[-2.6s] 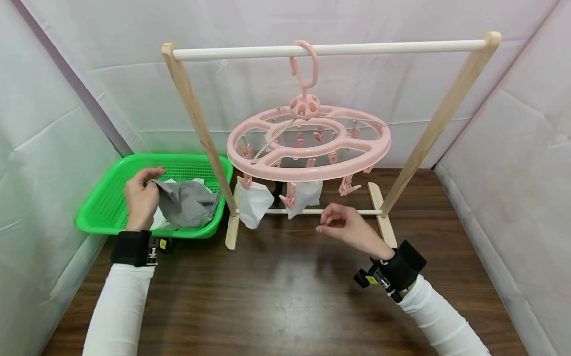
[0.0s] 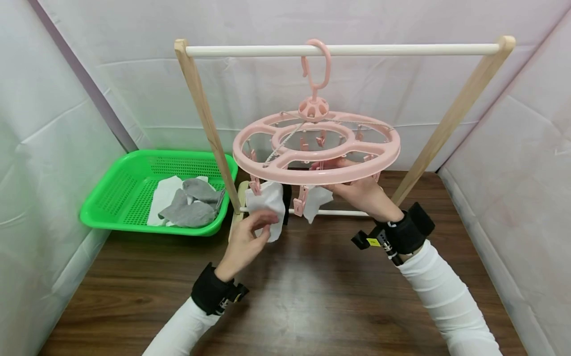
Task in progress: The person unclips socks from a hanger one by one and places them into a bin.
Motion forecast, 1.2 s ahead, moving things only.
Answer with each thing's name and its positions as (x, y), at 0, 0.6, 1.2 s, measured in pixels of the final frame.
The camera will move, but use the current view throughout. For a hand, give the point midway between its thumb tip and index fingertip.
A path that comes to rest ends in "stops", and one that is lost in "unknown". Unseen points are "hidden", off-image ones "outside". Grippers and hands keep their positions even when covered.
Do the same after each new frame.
white sock: (315, 201) (314, 211) (273, 230)
left hand: (277, 220) (306, 202) (271, 217)

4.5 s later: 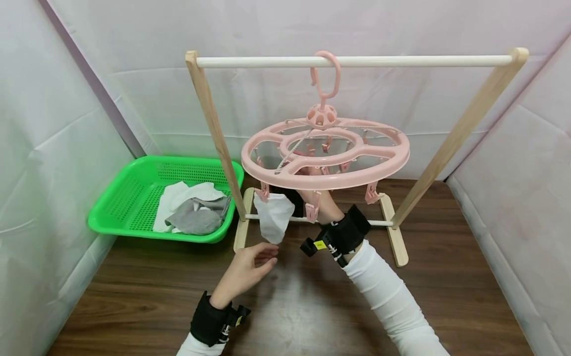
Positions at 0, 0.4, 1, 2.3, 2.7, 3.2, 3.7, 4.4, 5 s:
black sock: (293, 201) (293, 201) (302, 228) (306, 249) (279, 276) (225, 247) (178, 198) (187, 208) (187, 208)
pink round clip hanger: hidden hidden (326, 158) (330, 156) stops

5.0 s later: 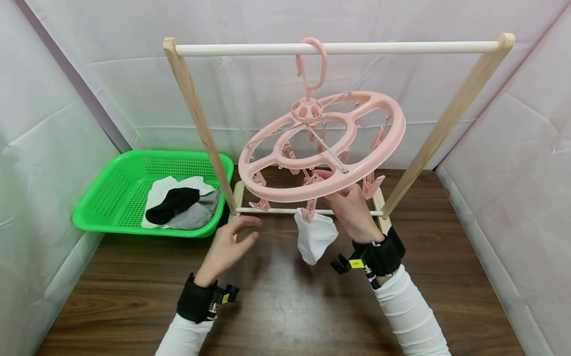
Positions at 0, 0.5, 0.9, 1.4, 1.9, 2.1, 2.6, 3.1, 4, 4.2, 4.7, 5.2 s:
white sock: (315, 235) (306, 231) (296, 232) (293, 233) (293, 241) (293, 243) (291, 246) (288, 242) (283, 241) (280, 254) (268, 249) (209, 211)
left hand: (263, 225) (295, 229) (292, 229) (292, 237) (294, 242) (294, 244) (290, 241) (284, 239) (280, 244) (273, 250) (265, 241) (215, 211)
right hand: (319, 179) (326, 181) (315, 200) (293, 207) (279, 198) (277, 204) (288, 211) (292, 208) (306, 200) (307, 199) (309, 201) (305, 206)

